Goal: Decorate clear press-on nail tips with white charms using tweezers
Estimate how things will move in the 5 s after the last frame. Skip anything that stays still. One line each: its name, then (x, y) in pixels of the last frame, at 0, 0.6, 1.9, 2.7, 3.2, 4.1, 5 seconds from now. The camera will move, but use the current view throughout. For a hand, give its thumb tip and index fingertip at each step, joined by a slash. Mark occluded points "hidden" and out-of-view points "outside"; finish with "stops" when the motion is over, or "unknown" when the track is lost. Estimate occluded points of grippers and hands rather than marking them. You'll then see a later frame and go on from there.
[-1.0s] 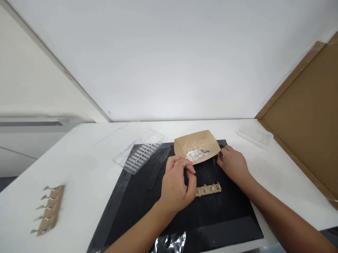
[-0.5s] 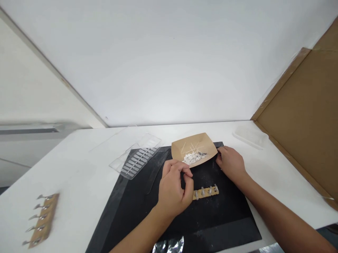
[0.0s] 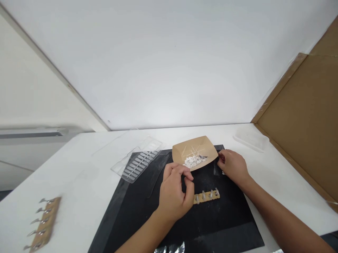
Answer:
tiny white adhesive dot: hidden hidden (219, 167) (217, 169) (208, 180) (207, 178) (204, 182)
left hand: (186, 177)/(191, 178) (186, 179)/(191, 178) (186, 178)/(191, 178) (190, 183)/(196, 181) (206, 185)/(207, 180) (204, 180)/(206, 182) (197, 192)/(199, 187)
right hand: (222, 159)/(220, 161) (221, 167)/(217, 164) (223, 168)/(221, 166) (217, 167)/(225, 162) (209, 176)/(220, 175) (210, 179)/(209, 178) (208, 182)/(208, 186)

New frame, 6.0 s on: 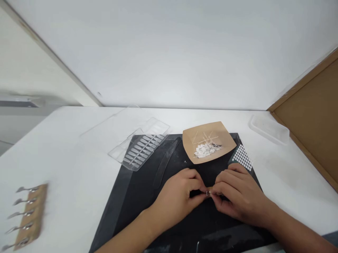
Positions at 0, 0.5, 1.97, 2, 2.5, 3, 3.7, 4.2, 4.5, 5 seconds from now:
small metal nail stand with clear tip: (208, 193) (208, 193) (206, 193) (206, 193) (208, 194) (212, 196) (217, 192) (218, 194) (220, 190) (217, 194)
left hand: (207, 194)/(208, 196) (207, 194)/(207, 196) (208, 195)/(207, 197) (207, 195)/(207, 197) (209, 195)/(212, 196) (212, 196)/(213, 199) (216, 191)/(211, 189) (217, 192)/(217, 194) (215, 194)/(217, 190) (214, 193)/(215, 195)
right hand: (215, 191)/(216, 196) (213, 191)/(214, 196) (212, 197)/(218, 203) (212, 198)/(218, 204) (233, 188)/(235, 191) (246, 175)/(249, 182) (223, 193)/(222, 189) (216, 196)/(218, 199) (221, 190)/(219, 195) (218, 194)/(221, 200)

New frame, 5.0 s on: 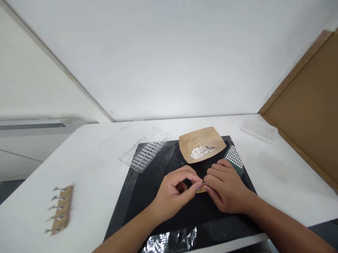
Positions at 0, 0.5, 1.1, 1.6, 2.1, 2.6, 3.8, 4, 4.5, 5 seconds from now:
right hand: (205, 185)/(209, 190) (203, 188)/(208, 194) (205, 183)/(209, 192) (205, 180)/(209, 189) (204, 182)/(208, 190) (205, 183)/(206, 191) (203, 181)/(202, 183) stops

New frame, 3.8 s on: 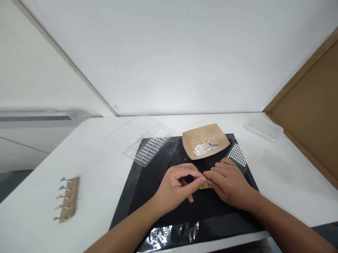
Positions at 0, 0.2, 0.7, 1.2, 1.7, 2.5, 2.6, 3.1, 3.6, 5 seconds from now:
small metal nail stand with clear tip: (206, 181) (206, 182) (205, 181) (205, 178) (206, 177) (207, 174) (207, 173) (208, 171) (215, 160) (208, 174)
left hand: (206, 180)/(206, 183) (206, 180)/(205, 185) (206, 178)/(203, 185) (203, 175)/(200, 182) (201, 176)/(202, 182) (200, 185)/(203, 188) (199, 183)/(203, 186) (189, 153)/(190, 154) (197, 138)/(198, 140) (207, 177)/(212, 175)
right hand: (206, 178)/(205, 179) (207, 177)/(205, 179) (207, 177)/(204, 178) (205, 178)/(203, 179) (204, 179)/(203, 185) (205, 178)/(204, 191) (205, 178)/(204, 191) (208, 174)/(204, 177) (217, 162)/(210, 166) (208, 177)/(204, 174)

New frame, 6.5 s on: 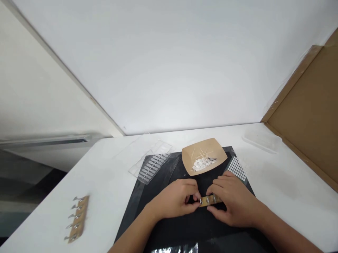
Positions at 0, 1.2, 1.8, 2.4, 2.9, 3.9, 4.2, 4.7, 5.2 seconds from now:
left hand: (198, 205)/(200, 205) (202, 214)/(202, 202) (206, 216)/(202, 199) (204, 204)/(203, 194) (195, 183)/(199, 183) (198, 185)/(202, 182) (197, 186)/(202, 182) (197, 182)/(199, 176) (189, 176)/(191, 178)
right hand: (211, 207)/(211, 200) (213, 204)/(213, 203) (229, 166)/(229, 164) (232, 170)/(231, 171) (233, 161)/(231, 165) (226, 165)/(225, 165) (226, 164)/(225, 166) (224, 162)/(222, 152) (261, 147)/(251, 147)

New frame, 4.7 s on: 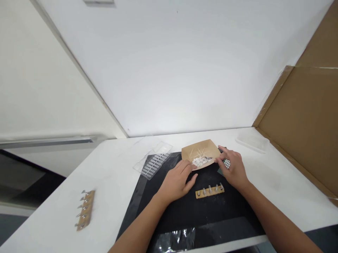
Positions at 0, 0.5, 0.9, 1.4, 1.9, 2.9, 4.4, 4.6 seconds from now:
brown paper tray with white pieces: (201, 155) (200, 156) (198, 161) stops
left hand: (195, 175)/(196, 170) (188, 172)/(189, 173) (182, 178)/(186, 178) (182, 180)/(185, 180) (192, 186)/(187, 180) (193, 176)/(193, 172) (193, 172)/(197, 169) (181, 169)/(182, 163)
right hand: (218, 158)/(216, 150) (248, 144)/(241, 145) (247, 148)/(243, 145) (229, 162)/(228, 161) (230, 165)/(225, 166) (222, 161)/(219, 159) (209, 171)/(210, 175) (212, 167)/(215, 172)

